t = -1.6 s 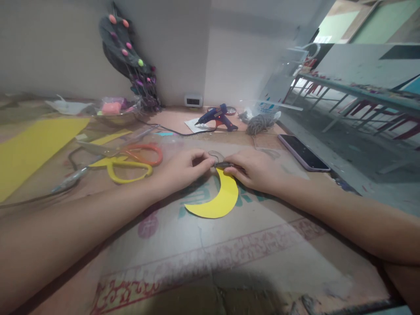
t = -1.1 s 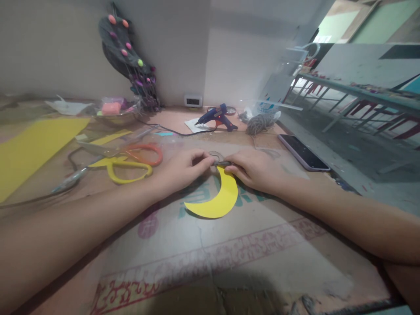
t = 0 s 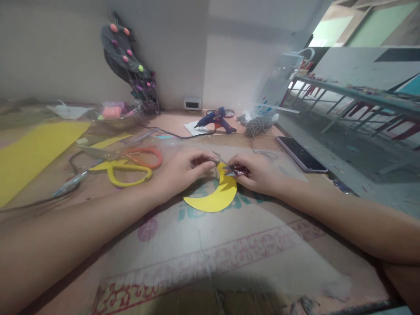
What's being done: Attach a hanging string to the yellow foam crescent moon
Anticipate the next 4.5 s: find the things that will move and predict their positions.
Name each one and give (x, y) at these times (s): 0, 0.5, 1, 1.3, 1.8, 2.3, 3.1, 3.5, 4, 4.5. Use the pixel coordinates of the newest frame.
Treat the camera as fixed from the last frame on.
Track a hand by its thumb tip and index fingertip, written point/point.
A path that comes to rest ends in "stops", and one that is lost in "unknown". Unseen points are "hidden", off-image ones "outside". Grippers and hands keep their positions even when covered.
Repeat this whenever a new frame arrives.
yellow foam crescent moon: (222, 198) (218, 196) (217, 197) (216, 194) stops
small metal thread snips: (233, 171) (232, 166) (225, 163) stops
right hand: (235, 173)/(228, 171) (230, 172)/(227, 164) (227, 168)/(222, 161) (226, 167)/(221, 162) (226, 167)/(221, 163) (227, 166)/(222, 162) (227, 167)/(221, 163) (229, 167)/(221, 161) (226, 168)/(220, 162) (226, 168)/(220, 164)

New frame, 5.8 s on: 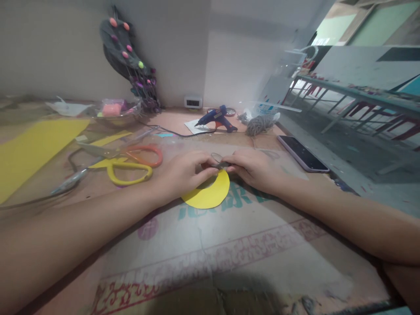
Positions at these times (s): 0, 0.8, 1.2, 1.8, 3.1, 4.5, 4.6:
yellow foam crescent moon: (216, 195) (217, 193) (217, 195) (220, 202) (234, 160) (234, 157) (237, 160)
small metal thread snips: (225, 164) (236, 168) (236, 168) (236, 167) (254, 169) hidden hidden
short gray yarn string: (217, 158) (219, 154) (218, 154) (217, 158) (214, 154) (204, 142) (206, 144)
left hand: (216, 171)/(216, 171) (213, 160)/(211, 166) (215, 163)/(212, 169) (216, 160)/(211, 172) (212, 152)/(207, 167) (200, 139)/(199, 152) (204, 141)/(201, 155)
right hand: (227, 167)/(221, 163) (228, 172)/(227, 174) (229, 171)/(228, 174) (229, 171)/(228, 175) (237, 167)/(239, 166) unknown

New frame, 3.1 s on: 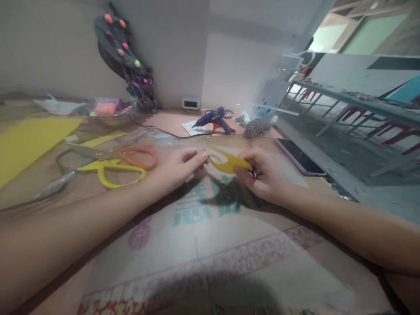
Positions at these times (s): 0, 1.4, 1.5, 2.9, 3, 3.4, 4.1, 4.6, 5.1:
yellow foam crescent moon: (232, 164) (232, 160) (235, 163) (238, 180) stops
small metal thread snips: (253, 172) hidden hidden (214, 163) stops
short gray yarn string: (211, 157) (201, 144) (203, 146) (207, 155) stops
left hand: (210, 155)/(204, 170) (197, 141)/(196, 154) (201, 143)/(198, 157) (206, 153)/(199, 165) stops

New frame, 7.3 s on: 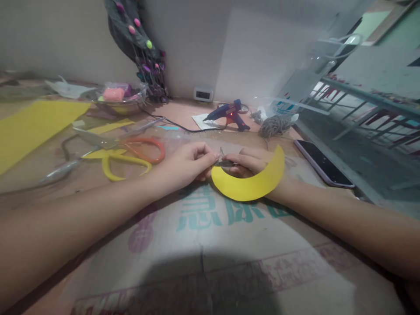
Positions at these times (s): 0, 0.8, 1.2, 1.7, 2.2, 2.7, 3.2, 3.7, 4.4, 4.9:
yellow foam crescent moon: (254, 188) (253, 189) (255, 184) (257, 184) (251, 207) (257, 213) (256, 218) (249, 220) (256, 214) (255, 214)
small metal thread snips: (226, 164) (226, 163) (231, 158) (242, 155) (231, 181) (239, 186) (237, 189) (233, 192) (233, 185) (233, 185)
short gray yarn string: (221, 155) (222, 155) (222, 155) (224, 154) (224, 157) (229, 160) (227, 160) stops
left hand: (220, 154)/(211, 167) (219, 155)/(211, 166) (220, 151)/(211, 163) (221, 152)/(213, 163) (224, 156)/(217, 169) (226, 166)/(224, 167) (208, 137)/(203, 158) (229, 170)/(224, 177) (228, 166)/(224, 176) (228, 170)/(225, 179)
right hand: (229, 168)/(224, 162) (230, 169)/(224, 163) (232, 163)/(228, 155) (237, 164)/(235, 163) (233, 189)/(221, 183) (237, 192)/(226, 185) (237, 195)/(227, 187) (235, 200)/(224, 190) (236, 192)/(223, 185) (235, 191)/(224, 186)

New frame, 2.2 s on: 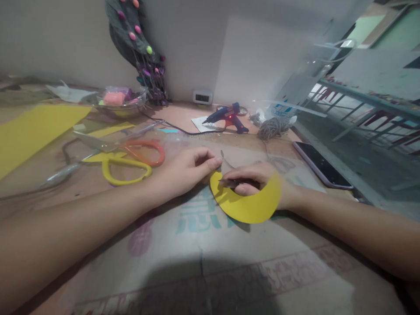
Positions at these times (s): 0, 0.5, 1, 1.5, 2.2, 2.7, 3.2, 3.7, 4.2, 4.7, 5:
yellow foam crescent moon: (249, 209) (256, 215) (255, 220) (248, 222) (255, 216) (254, 216) (257, 212) (255, 193) (253, 192) stops
small metal thread snips: (230, 184) (237, 189) (236, 191) (232, 194) (232, 187) (232, 187) (235, 181) (236, 155) (231, 161) stops
left hand: (223, 158)/(216, 171) (225, 169)/(223, 170) (207, 140)/(202, 160) (228, 173)/(223, 179) (226, 168)/(223, 178) (227, 173)/(224, 181) (223, 173)/(223, 179) (224, 167)/(218, 175) (220, 167)/(214, 174) stops
right hand: (231, 191)/(220, 185) (236, 194)/(225, 188) (236, 198)/(226, 189) (234, 202)/(223, 193) (234, 195)/(222, 188) (234, 194)/(223, 189) (236, 188)/(224, 186) (240, 163)/(230, 154) (236, 167)/(229, 159) (235, 166)/(228, 160) (235, 168)/(227, 162)

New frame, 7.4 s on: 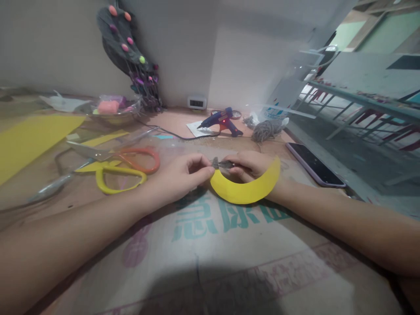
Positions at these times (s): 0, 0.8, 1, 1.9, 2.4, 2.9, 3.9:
yellow foam crescent moon: (247, 193) (246, 195) (244, 206) (251, 208) (255, 210) (223, 208) (223, 216)
small metal thread snips: (226, 164) (242, 176) (234, 188) (233, 189) (233, 186) (234, 163) (235, 171)
left hand: (215, 170)/(210, 176) (217, 167)/(213, 175) (217, 171)/(216, 176) (220, 172)/(211, 188) (221, 176)/(219, 173) (216, 166)/(217, 162) (217, 165)/(211, 180)
right hand: (227, 171)/(221, 167) (241, 179)/(227, 178) (236, 193)/(228, 197) (235, 192)/(238, 203) (232, 194)/(239, 202) (224, 171)/(228, 171) (223, 176)/(228, 182)

